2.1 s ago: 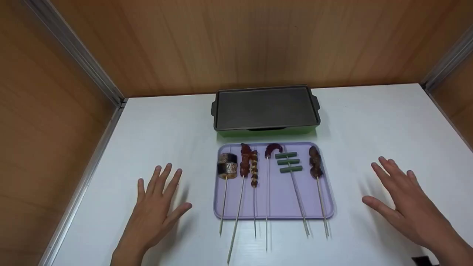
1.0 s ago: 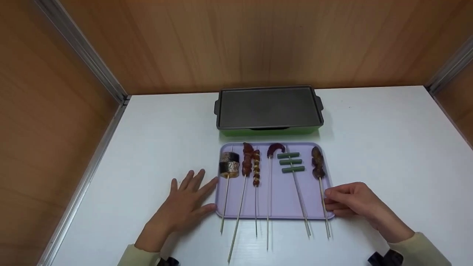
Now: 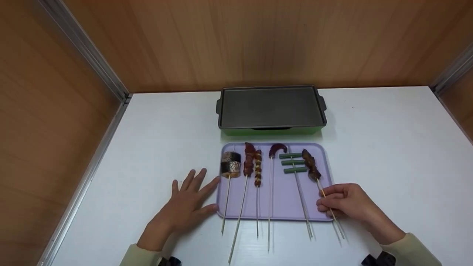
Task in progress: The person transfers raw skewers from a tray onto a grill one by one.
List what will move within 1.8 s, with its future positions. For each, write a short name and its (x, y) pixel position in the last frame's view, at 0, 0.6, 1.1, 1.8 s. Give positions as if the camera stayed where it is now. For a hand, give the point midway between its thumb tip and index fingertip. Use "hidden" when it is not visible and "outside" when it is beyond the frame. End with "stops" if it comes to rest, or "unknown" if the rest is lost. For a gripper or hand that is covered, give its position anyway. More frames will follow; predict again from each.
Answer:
dark brown meat skewer: (312, 167) (314, 145) (315, 112) (315, 103)
right hand: (316, 199) (318, 180) (315, 138) (313, 124)

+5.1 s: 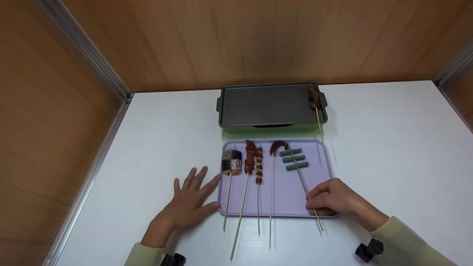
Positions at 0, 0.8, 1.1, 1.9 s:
green vegetable skewer: (294, 160) (295, 142) (300, 114) (298, 99)
right hand: (303, 203) (306, 194) (304, 164) (297, 133)

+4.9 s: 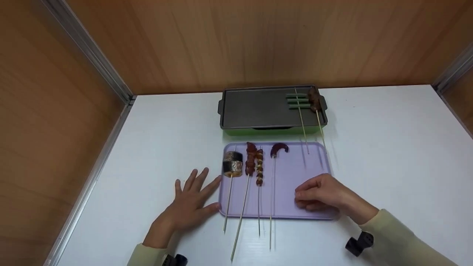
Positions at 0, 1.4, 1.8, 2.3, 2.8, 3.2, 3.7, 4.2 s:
curved dark red tentacle skewer: (275, 150) (275, 150) (276, 150) (279, 150) (275, 139) (275, 120) (279, 93) (280, 90)
right hand: (292, 194) (265, 204) (270, 205) (278, 204) (278, 199) (276, 178) (277, 146) (279, 136)

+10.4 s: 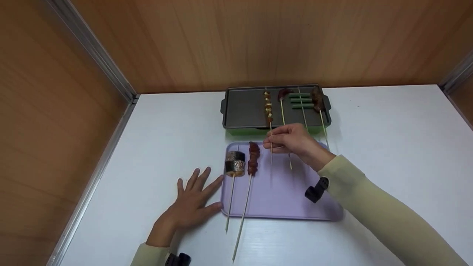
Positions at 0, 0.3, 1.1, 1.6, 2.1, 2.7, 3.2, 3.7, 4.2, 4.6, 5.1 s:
right hand: (264, 137) (267, 130) (268, 129) (270, 133) (271, 135) (270, 156) (252, 200) (242, 200) (239, 202) (241, 204) (249, 203)

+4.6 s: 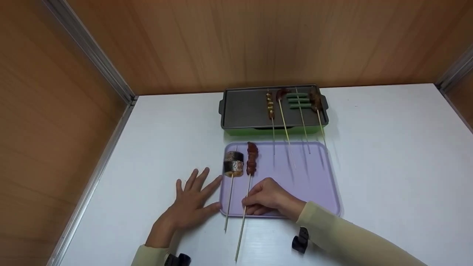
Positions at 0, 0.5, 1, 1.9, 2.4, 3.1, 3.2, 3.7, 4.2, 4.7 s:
red meat skewer: (252, 160) (253, 160) (256, 160) (251, 136) (259, 115) (259, 106) stops
right hand: (240, 204) (248, 203) (255, 202) (252, 179) (255, 149) (256, 135) (256, 134) (255, 132) (255, 135) (256, 137)

